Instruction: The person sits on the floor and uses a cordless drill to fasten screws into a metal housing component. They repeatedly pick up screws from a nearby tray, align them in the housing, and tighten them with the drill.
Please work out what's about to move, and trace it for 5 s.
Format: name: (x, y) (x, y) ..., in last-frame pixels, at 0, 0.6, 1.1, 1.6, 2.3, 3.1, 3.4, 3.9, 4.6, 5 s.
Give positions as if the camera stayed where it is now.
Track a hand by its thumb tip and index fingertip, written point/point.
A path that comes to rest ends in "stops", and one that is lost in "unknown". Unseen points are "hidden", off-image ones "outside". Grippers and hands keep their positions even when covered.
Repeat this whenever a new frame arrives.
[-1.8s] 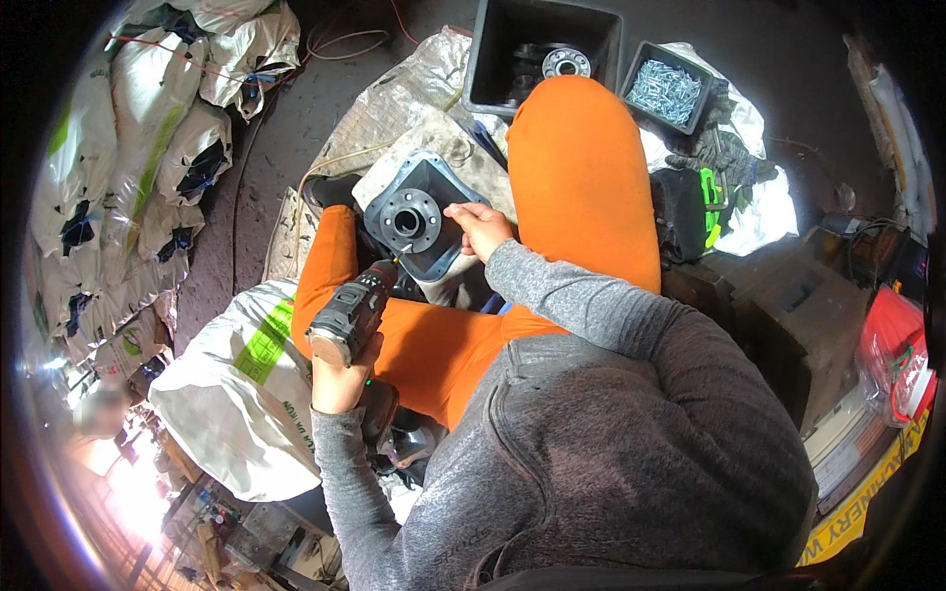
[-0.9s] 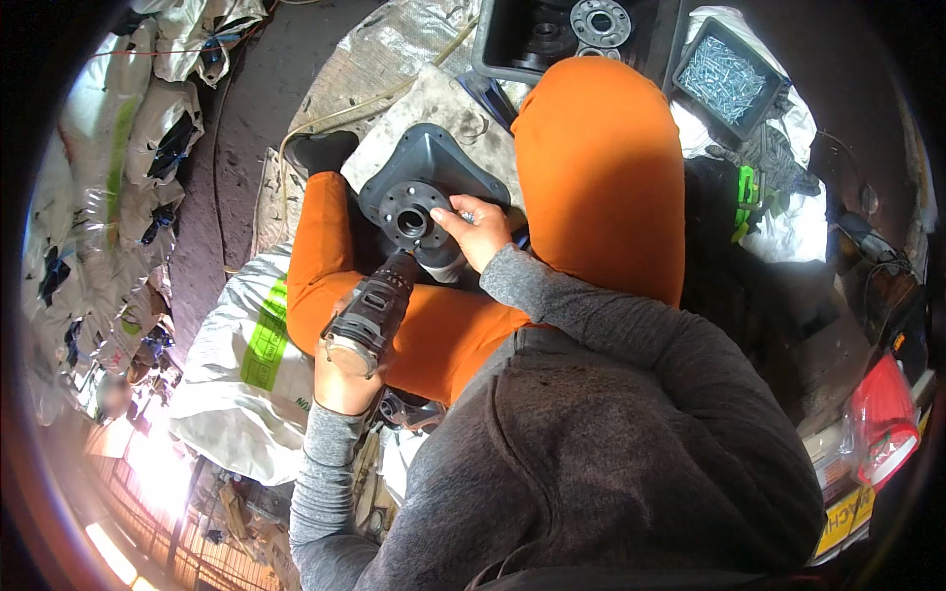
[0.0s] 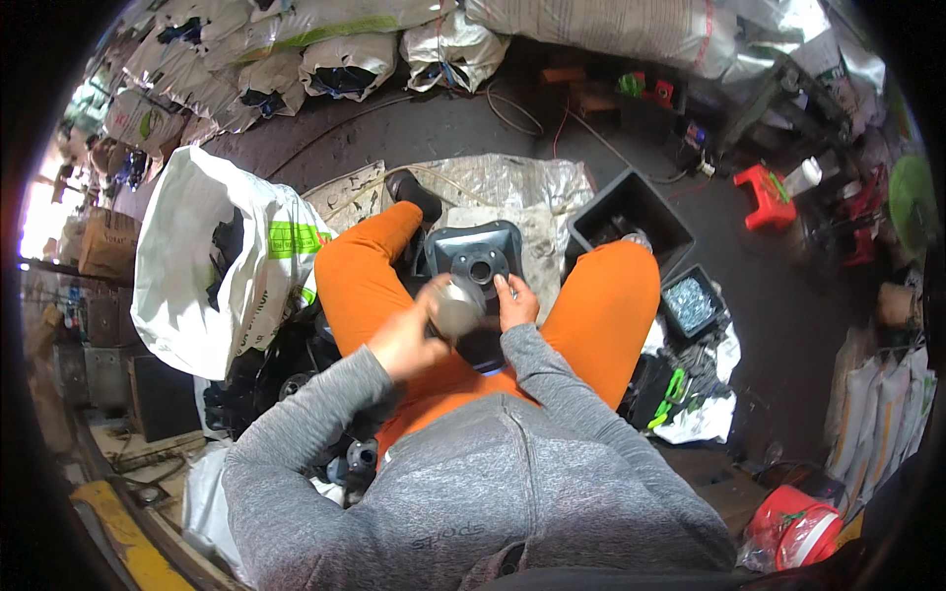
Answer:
cordless drill: (455, 310) (427, 397) (405, 375) stops
black square horn housing: (476, 259) (508, 238) (311, 229) (337, 249) hidden hidden hidden hidden hidden hidden
small black screw tray: (690, 301) (690, 301) (690, 301) (690, 301) (690, 301) (686, 299) (688, 306) (708, 344) stops
handful of silver screws: hidden hidden hidden (570, 306) (618, 312) hidden hidden hidden hidden hidden
left hand: (451, 339)/(450, 272) (419, 424)/(424, 366) (303, 254)/(296, 244) (361, 283)/(361, 270) (259, 249)/(249, 238) (492, 311)/(517, 278) (485, 293)/(502, 268) (490, 289)/(504, 270) (484, 289)/(496, 270) (369, 249)/(373, 232)
right hand: (496, 278)/(506, 275) (544, 253)/(545, 257) (472, 214)/(456, 214) (561, 276)/(551, 265) (621, 282)/(606, 269) (685, 312)/(683, 329) (694, 328)/(689, 338) (708, 365)/(705, 373) (716, 354)/(714, 373) (638, 248)/(638, 248)

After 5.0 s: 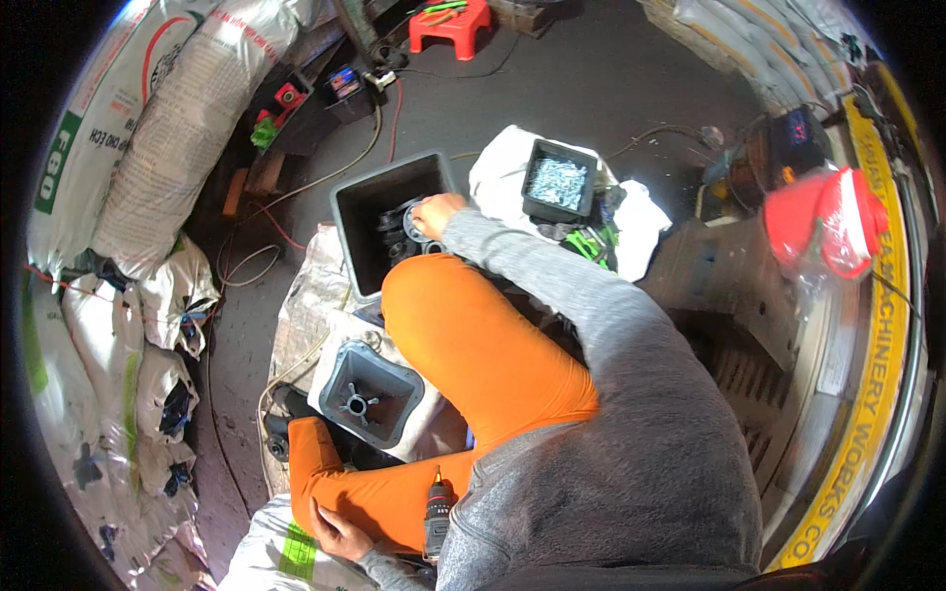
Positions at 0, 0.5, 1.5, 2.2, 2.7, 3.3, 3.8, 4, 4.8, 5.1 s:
cordless drill: (438, 517) (438, 517) (455, 520) (378, 527) (380, 523) (395, 531) (313, 501) (303, 477) (297, 463) (295, 457)
round perforated flange: (417, 222) (397, 276) (362, 391) (354, 411) stops
handful of silver screws: hidden hidden hidden (418, 415) (417, 420) (414, 436) hidden hidden hidden hidden
left hand: (320, 509)/(307, 498) (329, 503)/(317, 493) (466, 533)/(430, 519) (409, 538)/(355, 509) (410, 532)/(367, 508) (424, 534)/(377, 512) (339, 510)/(324, 502) (329, 487)/(306, 469) (321, 477)/(310, 470) (321, 474)/(311, 465)
right hand: (417, 223)/(419, 219) (422, 235)/(424, 225) (370, 389)/(393, 375) (396, 407)/(377, 416) (393, 410)/(385, 411) (388, 425)/(382, 428) (381, 374)/(382, 375) (365, 390)/(379, 386) (344, 392)/(358, 390) (346, 390)/(363, 382)

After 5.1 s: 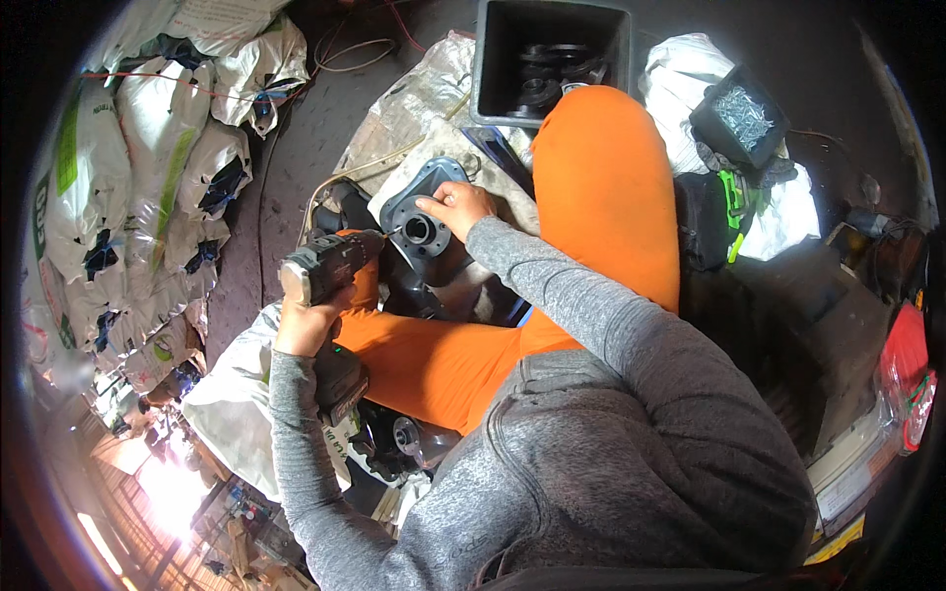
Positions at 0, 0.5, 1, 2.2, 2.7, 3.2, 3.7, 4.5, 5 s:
cordless drill: (328, 266) (348, 266) (323, 287) (378, 353) (388, 370) (391, 365) (391, 363) (355, 325) (355, 293)
handful of silver screws: hidden hidden hidden (489, 259) (494, 279) (493, 282) (485, 283) hidden hidden
left hand: (349, 294)/(342, 280) (365, 290)/(355, 265) (353, 309)/(341, 297) (410, 374)/(392, 342) (408, 393)/(400, 373) (411, 386)/(401, 365) (410, 387)/(399, 366) (372, 350)/(364, 325) (364, 320)/(358, 293)
right hand: (417, 208)/(439, 206) (430, 215)/(451, 215) (431, 208)/(452, 207) (464, 234)/(445, 227) (456, 264)/(446, 267) (456, 263)/(459, 271) (451, 258)/(458, 265) (476, 189)/(467, 195) (430, 202)/(452, 212)

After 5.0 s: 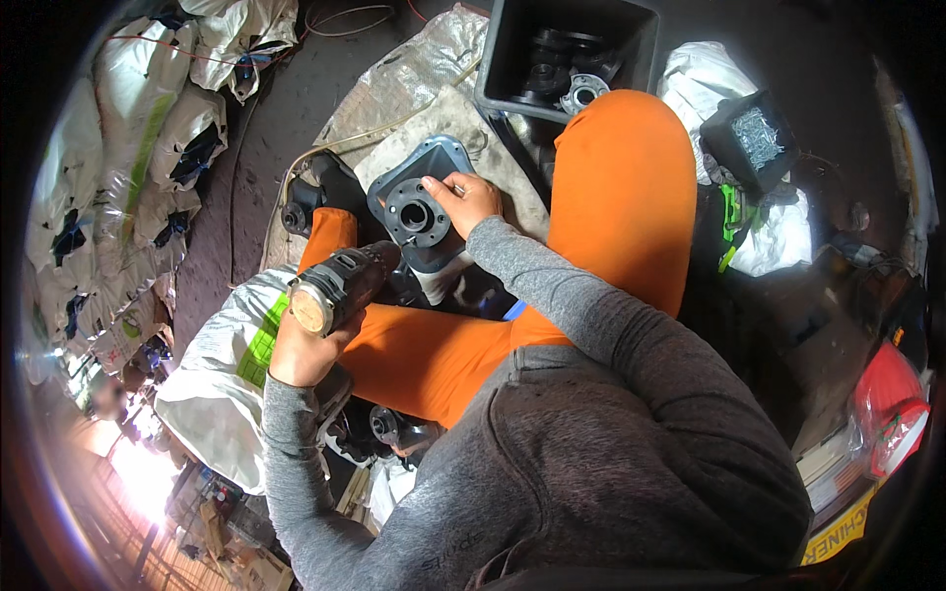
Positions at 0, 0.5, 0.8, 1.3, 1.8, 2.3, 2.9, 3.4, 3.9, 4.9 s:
cordless drill: (341, 287) (360, 290) (357, 281) (370, 350) (380, 351) (400, 357) (367, 281) (363, 271) (367, 266) (384, 264)
handful of silver screws: hidden hidden hidden (490, 238) (492, 264) (491, 271) (462, 241) (440, 220) hidden hidden
left hand: (351, 316)/(345, 286) (365, 329)/(360, 290) (366, 315)/(361, 290) (404, 372)/(391, 353) (412, 377)/(398, 361) (414, 381)/(407, 335) (383, 314)/(373, 281) (375, 304)/(373, 272) (385, 303)/(372, 270) (400, 298)/(383, 252)
right hand: (424, 186)/(444, 197) (425, 193)/(444, 205) (422, 189)/(444, 199) (478, 210)/(459, 204) (468, 232)/(450, 232) (464, 238)/(449, 249) (441, 183)/(441, 186) (428, 234)/(444, 210) (444, 160)/(452, 165) (409, 167)/(415, 167)

